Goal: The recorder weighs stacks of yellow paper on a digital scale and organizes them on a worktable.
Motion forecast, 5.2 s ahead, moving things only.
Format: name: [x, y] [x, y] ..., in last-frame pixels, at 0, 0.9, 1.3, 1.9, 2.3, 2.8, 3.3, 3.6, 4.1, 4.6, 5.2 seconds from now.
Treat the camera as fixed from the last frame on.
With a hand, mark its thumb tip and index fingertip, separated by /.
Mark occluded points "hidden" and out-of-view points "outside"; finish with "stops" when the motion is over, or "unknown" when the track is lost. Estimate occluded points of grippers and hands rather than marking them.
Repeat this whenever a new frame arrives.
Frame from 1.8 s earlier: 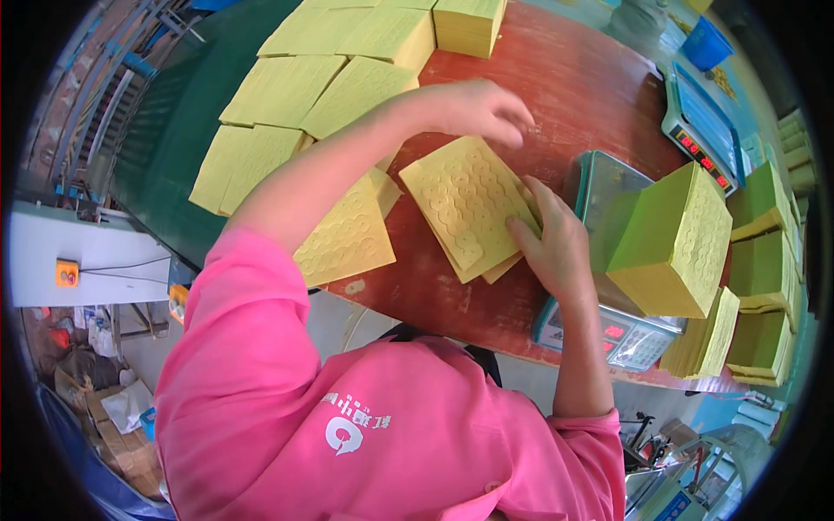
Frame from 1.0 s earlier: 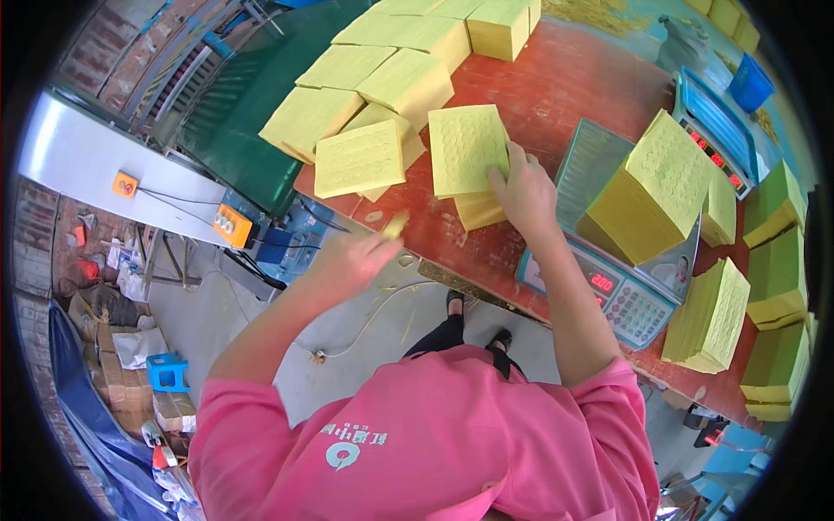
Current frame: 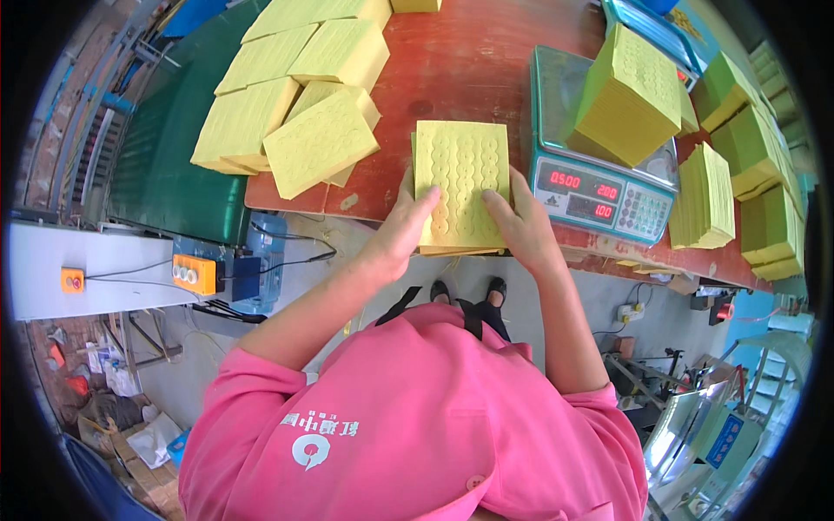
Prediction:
embossed yellow paper stack: [461, 185] [453, 203] [457, 198] [438, 235] [480, 208] [685, 47] [675, 54] [674, 53] [669, 55] [647, 33] [679, 46]
thick yellow paper stack: [628, 96] [628, 96] [628, 96] [628, 96] [628, 96] [628, 96] [628, 96] [628, 96] [629, 130] [616, 110] [620, 110]
left hand: [439, 189]/[432, 164] [397, 214]/[434, 221] [418, 205]/[424, 203] [399, 255]/[415, 250] [381, 219]/[403, 206] [687, 2]/[653, 12] [667, 12]/[638, 22] [666, 9]/[641, 31] [610, 27]/[622, 49] [593, 15]/[607, 31] [433, 170]/[441, 171]
right hand: [491, 193]/[502, 170] [442, 142]/[444, 129] [530, 178]/[531, 154] [488, 249]/[472, 245] [505, 232]/[495, 214] [698, 79]/[676, 79] [687, 86]/[668, 89] [687, 87]/[670, 89] [677, 97]/[657, 86] [664, 62]/[633, 58] [681, 250]/[667, 234]

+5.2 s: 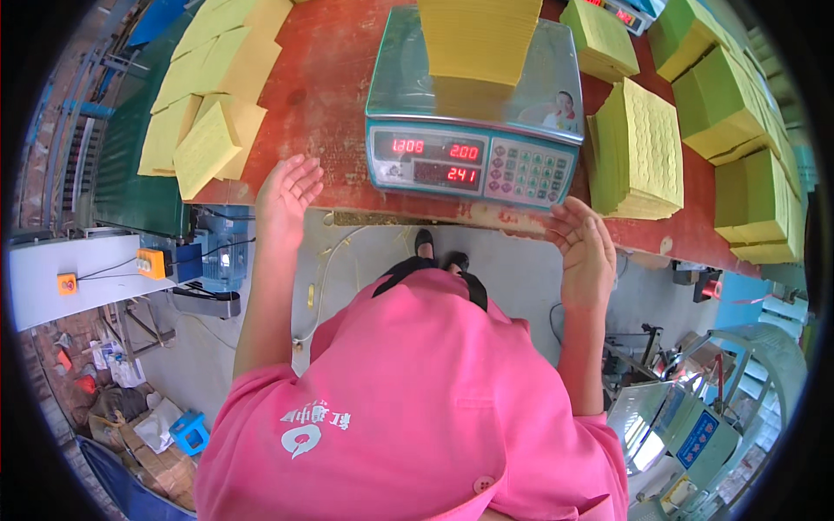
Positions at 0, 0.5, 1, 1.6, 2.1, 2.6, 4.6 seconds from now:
thin bundle of yellow sheets: hidden hidden outside outside outside outside [660, 136]
left hand: [281, 159]/[302, 156] [288, 103]/[314, 97] outside outside outside outside outside
right hand: [589, 218]/[569, 199] [561, 221]/[546, 203] [531, 224]/[518, 209] [518, 212]/[505, 198] outside unknown

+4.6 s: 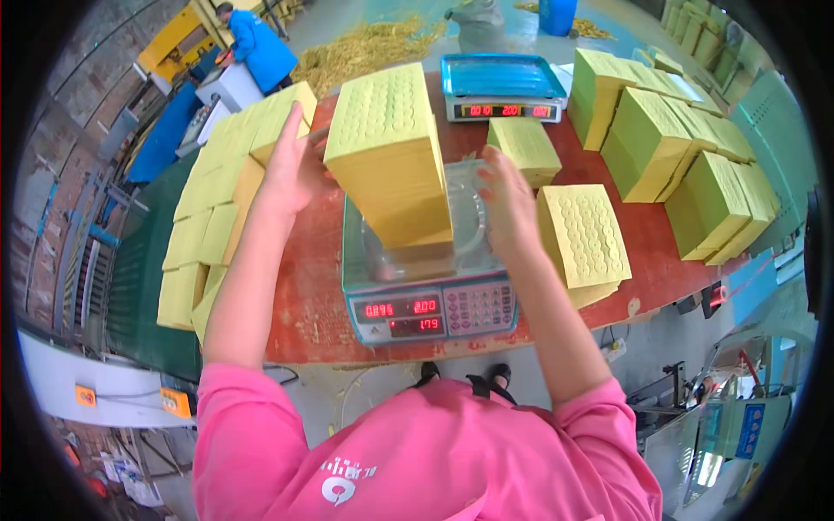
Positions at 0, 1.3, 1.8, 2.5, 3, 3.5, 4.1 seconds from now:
embossed yellow paper stack: [384, 137] [380, 204] [675, 225] [693, 210] [701, 201] stops
thick yellow paper stack: [410, 215] [458, 263] [585, 263] [675, 262] [671, 231] stops
small yellow paper stack: [212, 313] [212, 313] [212, 313] [212, 313] [212, 313] [216, 315] [217, 291]
left hand: [300, 111]/[339, 130] [293, 175]/[332, 166] [683, 194]/[664, 199] [690, 205]/[679, 221] [642, 232]/[622, 189] [251, 338]/[240, 296] [247, 287]/[218, 267]
right hand: [499, 156]/[488, 151] [478, 277]/[454, 276] [681, 267]/[661, 259] [664, 292]/[664, 285] [667, 284]/[665, 271] [343, 323]/[332, 324] [314, 329]/[308, 326]

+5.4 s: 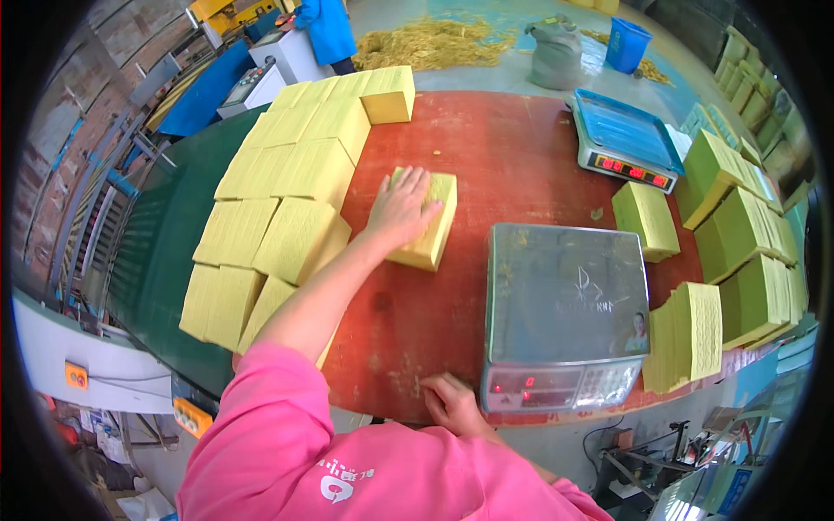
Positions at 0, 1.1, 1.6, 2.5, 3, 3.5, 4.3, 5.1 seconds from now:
yellow paper block: [421, 219] [574, 322] [583, 290] stops
yellow paper block: [388, 94] [388, 94] [388, 94] [390, 98] [432, 168] [420, 371] [393, 414] [639, 412]
left hand: [438, 203]/[423, 171] [509, 318]/[517, 282] [479, 262]/[498, 278] [402, 76]/[387, 67] [456, 161]/[440, 129] [432, 390]/[432, 338] [337, 443]/[371, 414] [597, 306]/[598, 236]
right hand: [428, 394]/[427, 381] [591, 403]/[636, 350] [605, 345]/[618, 299] [411, 402]/[408, 370] [418, 384]/[414, 360] [450, 425]/[441, 408] [411, 405]/[422, 389] [692, 305]/[638, 296]

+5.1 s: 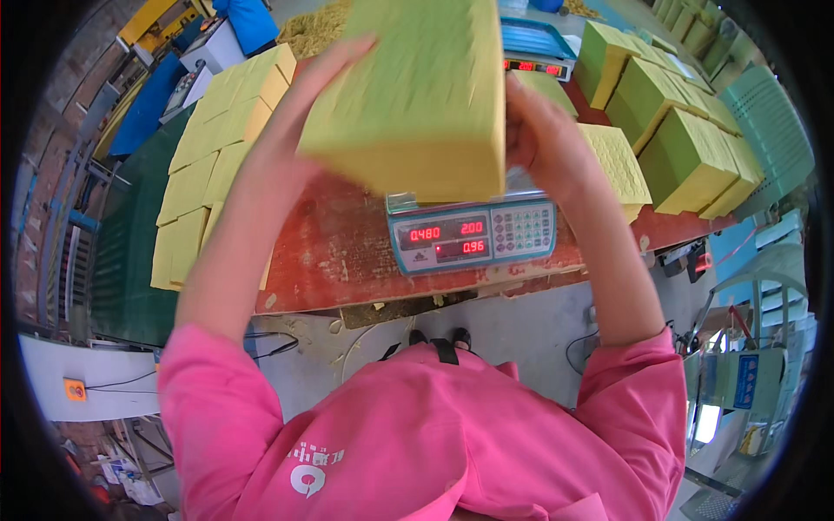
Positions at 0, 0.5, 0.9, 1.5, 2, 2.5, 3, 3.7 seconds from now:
yellow paper block: [459, 137] [459, 137] [459, 137] [459, 137] [459, 137] [459, 137] [459, 137] [442, 159]
yellow paper block: [414, 98] [457, 80] [472, 118] [472, 118] [472, 118] [472, 118] [472, 118] [461, 68]
left hand: [358, 55]/[383, 44] [435, 33]/[445, 53] [390, 40]/[416, 52] [381, 84]/[400, 84] [330, 274]/[318, 255] [328, 276]/[318, 256] [328, 279]/[316, 259] [392, 34]/[415, 57]
right hand: [510, 77]/[476, 100] [510, 82]/[494, 97] [514, 83]/[502, 85] [529, 81]/[512, 79] [566, 256]/[562, 253] [567, 257]/[563, 254] [568, 260]/[564, 257] [480, 95]/[464, 96]

